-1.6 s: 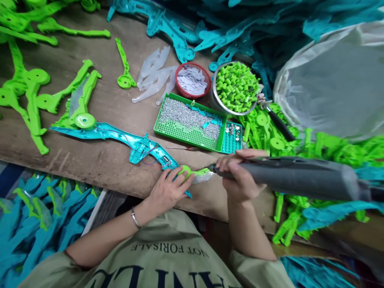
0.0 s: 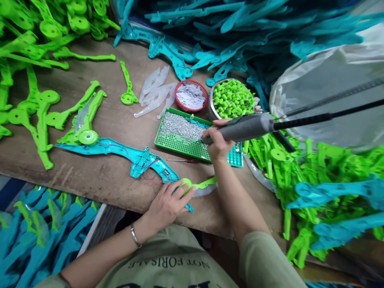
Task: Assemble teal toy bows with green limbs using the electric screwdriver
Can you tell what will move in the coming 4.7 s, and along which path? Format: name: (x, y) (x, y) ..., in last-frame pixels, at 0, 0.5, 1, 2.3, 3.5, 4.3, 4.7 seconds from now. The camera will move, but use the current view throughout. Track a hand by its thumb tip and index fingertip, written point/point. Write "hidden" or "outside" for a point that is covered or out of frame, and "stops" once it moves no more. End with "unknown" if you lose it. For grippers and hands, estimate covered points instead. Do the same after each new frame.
grey electric screwdriver: (243, 129) (241, 127) (315, 185) (291, 172) (250, 149) stops
teal toy bow with green limbs: (144, 161) (143, 160) (142, 160) (144, 161) (162, 182) stops
left hand: (190, 206)/(194, 189) (188, 205)/(194, 189) (187, 204)/(194, 189) (188, 204)/(196, 191) (171, 207)/(168, 194) (193, 197)/(195, 192) (187, 186)/(187, 188)
right hand: (210, 128)/(216, 124) (209, 127)/(215, 120) (262, 166)/(271, 163) (243, 174)/(247, 154) (209, 201)/(208, 194) (197, 191)/(193, 190) (196, 193)/(197, 186)

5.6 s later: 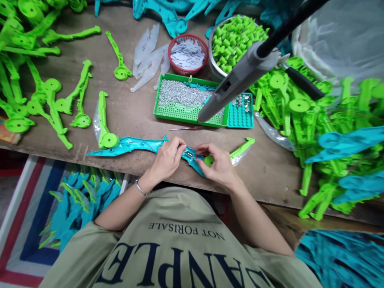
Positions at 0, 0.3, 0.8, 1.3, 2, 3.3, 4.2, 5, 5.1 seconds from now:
left hand: (184, 146)/(184, 149) (185, 146)/(183, 148) (189, 149)/(192, 147) (190, 157)/(193, 153) (194, 162)/(192, 163) (198, 156)/(193, 158) (195, 153)/(193, 157) (193, 155)/(190, 161) (193, 154)/(190, 160)
right hand: (198, 159)/(196, 150) (197, 157)/(196, 150) (209, 162)/(203, 153) (194, 160)/(197, 149) (202, 167)/(200, 148) (204, 166)/(205, 157) (201, 160)/(198, 157) (203, 166)/(194, 167) (202, 166)/(195, 166)

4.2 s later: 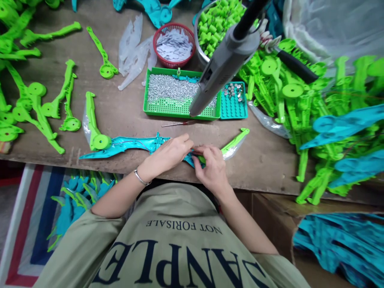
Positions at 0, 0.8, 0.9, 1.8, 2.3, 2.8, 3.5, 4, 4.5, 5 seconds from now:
teal toy bow with green limbs: (158, 145) (157, 145) (158, 146) (158, 145) (158, 145) (158, 145) (157, 144) (156, 144) (157, 144) (165, 156)
right hand: (195, 155)/(192, 152) (198, 161)/(188, 163) (197, 161)/(189, 162) (200, 162)/(194, 162) (196, 160)/(191, 162) (201, 164)/(189, 163) (196, 160)/(189, 156) (197, 159)/(188, 157) (198, 159)/(189, 157) (207, 165)/(197, 162)

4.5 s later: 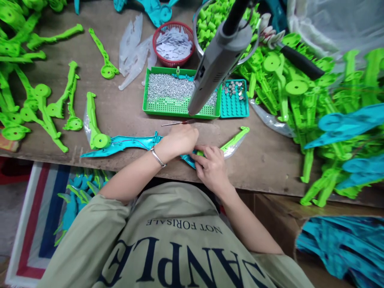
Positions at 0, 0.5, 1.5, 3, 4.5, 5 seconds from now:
teal toy bow with green limbs: (156, 143) (164, 155) (162, 153) (161, 156) (165, 155) (165, 155)
right hand: (197, 159)/(188, 157) (206, 165)/(196, 161) (205, 157)/(196, 154) (179, 143)/(170, 145) (182, 156)/(176, 157) (184, 158)/(177, 158)

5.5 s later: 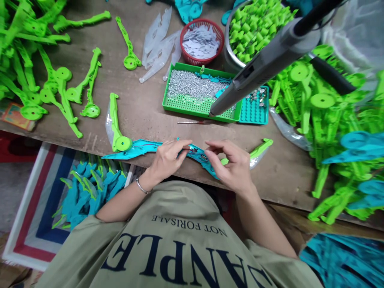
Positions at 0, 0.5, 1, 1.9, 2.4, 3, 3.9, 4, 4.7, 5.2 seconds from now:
left hand: (186, 149)/(192, 143) (186, 152)/(194, 137) (187, 152)/(192, 142) (190, 150)/(193, 144) (190, 151)/(192, 137) (187, 149)/(190, 133) (187, 150)/(190, 136) (186, 149)/(190, 138) (184, 150)/(188, 130) (187, 152)/(189, 146)
right hand: (207, 151)/(202, 143) (200, 155)/(193, 156) (196, 152)/(192, 151) (201, 151)/(189, 144) (189, 145)/(196, 151) (196, 150)/(188, 148) (195, 155)/(189, 155) (195, 156)/(187, 151) (197, 150)/(192, 154) (201, 151)/(194, 148)

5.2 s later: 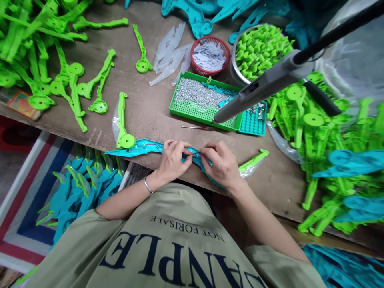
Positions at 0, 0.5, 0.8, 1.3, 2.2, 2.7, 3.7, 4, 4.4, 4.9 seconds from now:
left hand: (189, 154)/(192, 149) (189, 154)/(192, 154) (186, 155)/(191, 155) (184, 169)/(190, 155) (181, 174)/(191, 156) (180, 172)/(190, 156) (186, 169)/(194, 152) (187, 169)/(194, 152) (191, 163)/(196, 145) (187, 155)/(193, 146)
right hand: (203, 154)/(196, 151) (201, 152)/(194, 149) (202, 149)/(196, 147) (192, 150)/(188, 150) (195, 149)/(187, 148) (188, 147)/(186, 150) (192, 144)/(189, 145) (195, 147)/(192, 142) (195, 147)/(191, 142) (203, 143)/(198, 138)

